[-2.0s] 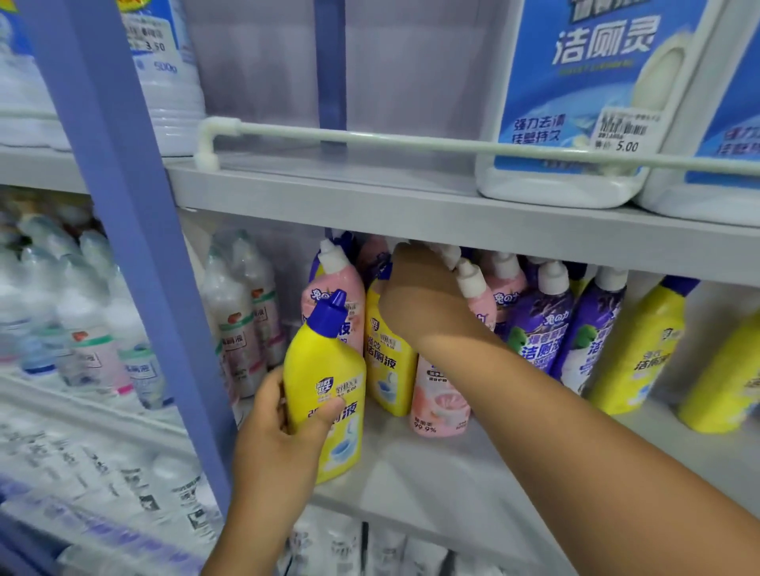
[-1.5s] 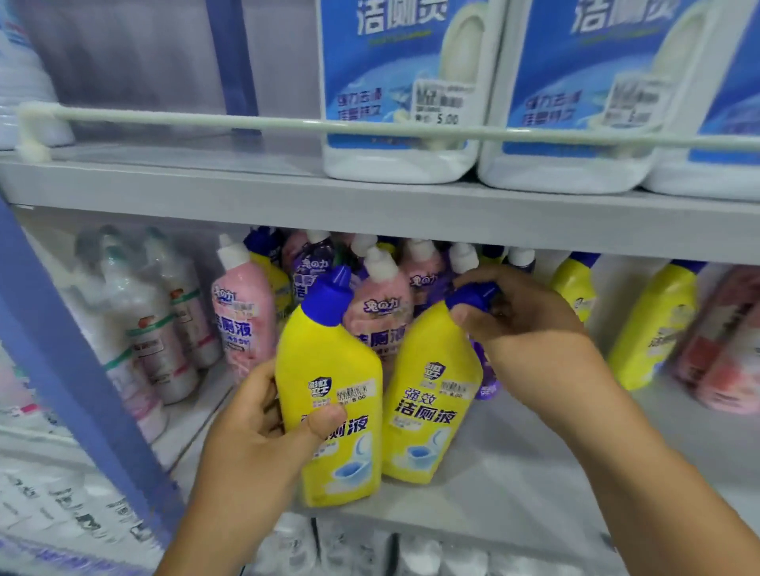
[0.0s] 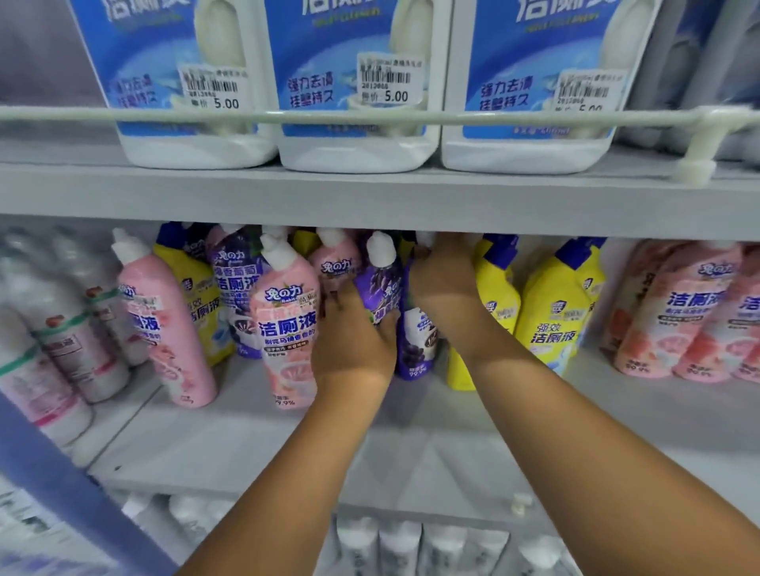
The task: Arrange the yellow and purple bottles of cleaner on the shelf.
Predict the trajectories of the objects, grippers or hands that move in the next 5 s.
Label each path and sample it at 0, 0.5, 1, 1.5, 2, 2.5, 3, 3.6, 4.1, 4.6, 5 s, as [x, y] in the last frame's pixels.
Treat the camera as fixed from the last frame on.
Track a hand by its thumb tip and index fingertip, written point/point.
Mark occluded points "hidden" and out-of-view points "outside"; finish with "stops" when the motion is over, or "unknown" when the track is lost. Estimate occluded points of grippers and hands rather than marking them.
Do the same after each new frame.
purple cleaner bottle: [380, 291] [438, 367] [453, 323] [447, 326] stops
purple cleaner bottle: [416, 321] [527, 352] [543, 330] [551, 314] stops
pink cleaner bottle: [289, 327] [289, 327] [289, 327] [289, 327] [276, 345] [334, 349] [623, 369] outside outside outside outside
pink cleaner bottle: [336, 267] [336, 267] [336, 267] [336, 267] [335, 307] [424, 345] outside outside outside outside outside
left hand: [391, 308]/[351, 283] [444, 360]/[432, 323] [471, 308]/[439, 268] [299, 304]/[255, 287] [281, 350]/[257, 314] [341, 373]/[322, 325] [611, 398]/[602, 349] outside/[752, 338] outside outside/[746, 323] [735, 369]/[690, 343]
right hand: [422, 248]/[423, 246] [563, 281]/[559, 286] [573, 265]/[570, 265] [394, 276]/[399, 256] [304, 295]/[329, 264] [412, 328]/[438, 295] outside outside outside outside outside

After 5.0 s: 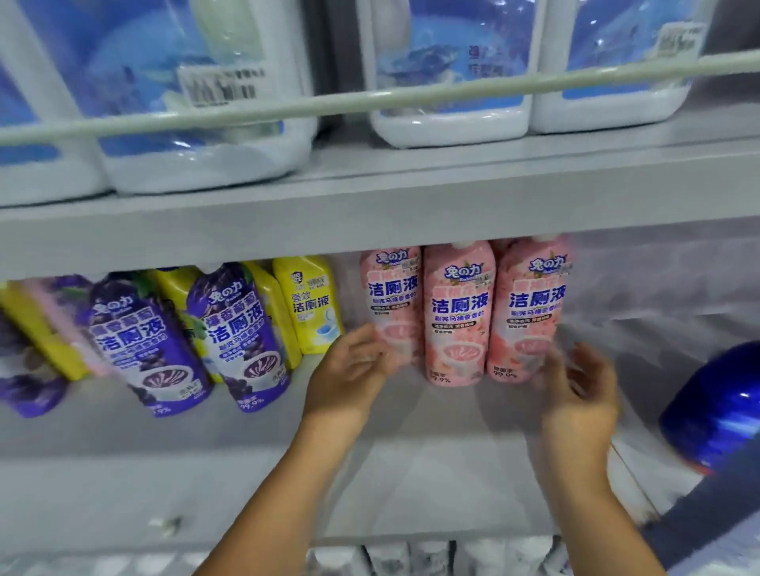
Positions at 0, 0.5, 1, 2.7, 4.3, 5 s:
purple cleaner bottle: [24, 374] [24, 374] outside outside outside outside
yellow cleaner bottle: [42, 330] [42, 330] [42, 330] outside outside outside
pink cleaner bottle: [69, 323] [69, 323] [69, 323] [69, 323] [18, 335] [163, 371]
left hand: [397, 356]/[376, 332] outside outside outside outside [55, 366]/[36, 353]
right hand: [548, 351]/[568, 340] [170, 426]/[154, 410] [12, 376]/[22, 354] outside outside [66, 303]/[90, 274]

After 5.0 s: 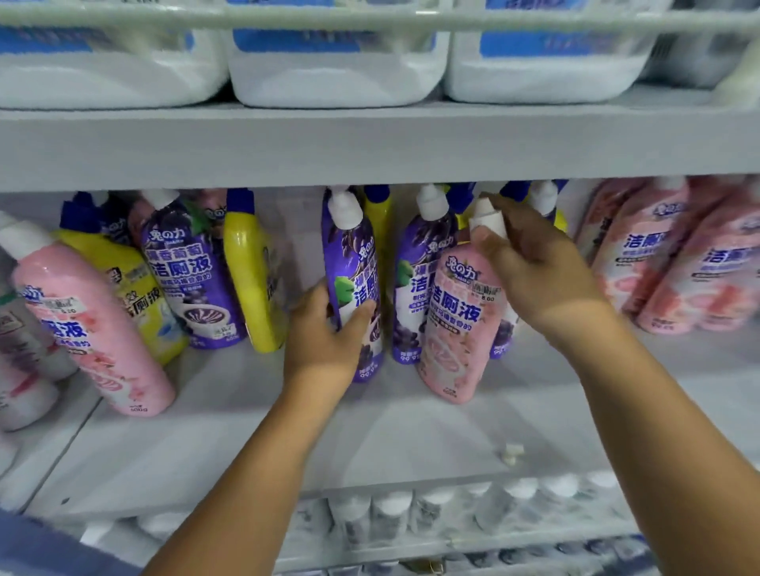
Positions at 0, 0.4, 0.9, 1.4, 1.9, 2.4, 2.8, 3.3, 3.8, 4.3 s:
purple cleaner bottle: [353, 285] [388, 269] [380, 264] stops
pink cleaner bottle: [463, 311] [472, 305] [456, 308] [425, 314] [422, 314] [438, 321] [430, 318] [415, 318] [413, 314] [436, 318]
purple cleaner bottle: [190, 273] [190, 273] [190, 273] [202, 270] [244, 313] [341, 279] [333, 271] stops
pink cleaner bottle: hidden hidden [211, 206] [211, 206] [211, 206] [211, 206] [211, 206] [227, 254] [246, 341] [308, 336]
left hand: [367, 303]/[356, 289] [391, 287]/[382, 268] [205, 250]/[193, 234] [227, 235]/[182, 215] [263, 280]/[236, 248] [357, 238]/[330, 213] [196, 230]/[193, 225] [251, 230]/[225, 215] [266, 321]/[237, 286] [328, 376]/[308, 339]
right hand: [473, 232]/[470, 205] [460, 315]/[477, 284] [451, 321]/[457, 293] [428, 326]/[430, 296] [421, 323]/[426, 298] [445, 332]/[442, 300] [440, 332]/[437, 298] [424, 323]/[426, 296] [422, 320]/[421, 290] [432, 346]/[441, 310]

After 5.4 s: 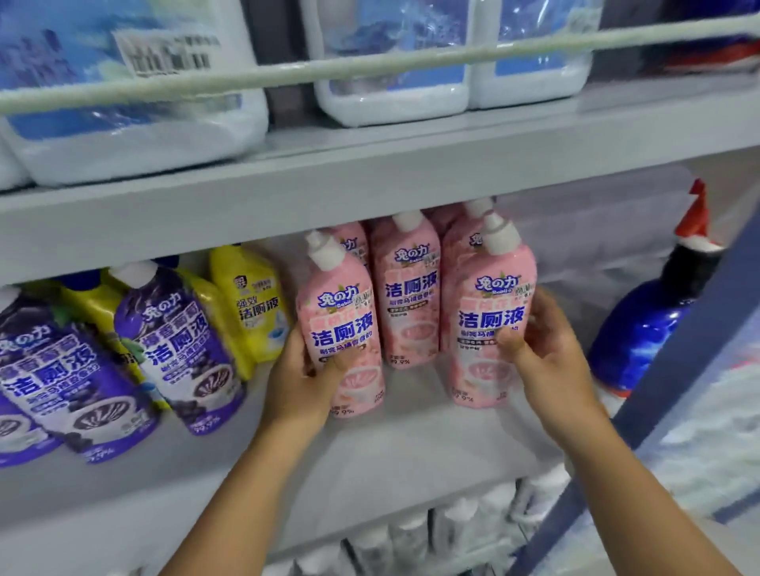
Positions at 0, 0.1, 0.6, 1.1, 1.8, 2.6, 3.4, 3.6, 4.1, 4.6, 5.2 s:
pink cleaner bottle: [490, 318] [495, 309] [490, 291] [489, 291] [484, 301] stops
pink cleaner bottle: [340, 330] [345, 320] [358, 305] [358, 299] [305, 288] stops
left hand: [354, 356]/[338, 331] [358, 358]/[335, 327] [359, 350]/[341, 326] [358, 347]/[342, 324] [149, 437]/[107, 417] outside outside outside outside outside outside
right hand: [498, 331]/[510, 291] [507, 325]/[519, 283] [495, 327]/[506, 290] [502, 329]/[506, 294] [292, 419]/[296, 367] outside outside outside outside outside outside

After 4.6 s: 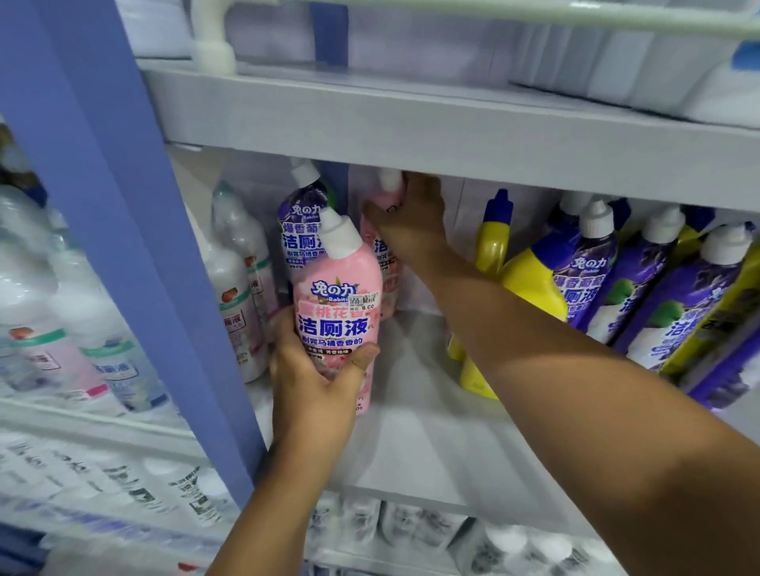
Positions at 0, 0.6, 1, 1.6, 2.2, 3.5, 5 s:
pink cleaner bottle: [338, 309] [333, 311] [339, 326] [407, 363] outside outside outside
pink cleaner bottle: [382, 243] [411, 318] [430, 329] [526, 330] outside outside outside
left hand: [376, 346]/[303, 301] [366, 343]/[308, 302] [377, 364]/[318, 325] [423, 421]/[409, 373] outside outside outside
right hand: [368, 203]/[396, 185] [413, 229]/[418, 231] [419, 354]/[440, 322] [524, 384]/[534, 338] outside outside outside

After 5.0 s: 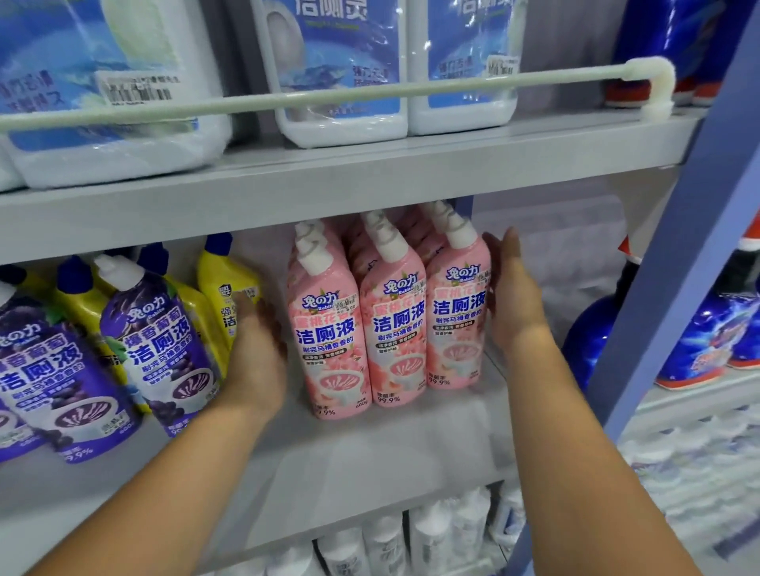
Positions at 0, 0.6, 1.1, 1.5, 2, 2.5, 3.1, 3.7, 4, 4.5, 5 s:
purple cleaner bottle: [53, 380] [53, 380] [53, 380] [53, 380] [53, 380] [53, 380] [53, 380] [58, 369] [15, 392] outside outside
purple cleaner bottle: [160, 350] [160, 350] [160, 350] [160, 350] [160, 350] [160, 350] [160, 350] [166, 361] [104, 384] [61, 399] outside
left hand: [243, 287]/[280, 287] [279, 261]/[328, 264] [277, 270]/[322, 270] [363, 356]/[314, 315] [387, 352]/[318, 315] [369, 348]/[327, 322] [8, 452]/outside [65, 394]/[45, 380] [9, 425]/[2, 404] outside outside
right hand: [501, 226]/[467, 239] [484, 230]/[432, 248] [496, 225]/[442, 242] [430, 328]/[465, 281] [426, 334]/[474, 286] [437, 327]/[497, 292] [196, 414]/[228, 371] [130, 399]/[177, 350] [47, 451]/[117, 377] [18, 464]/[63, 396] outside

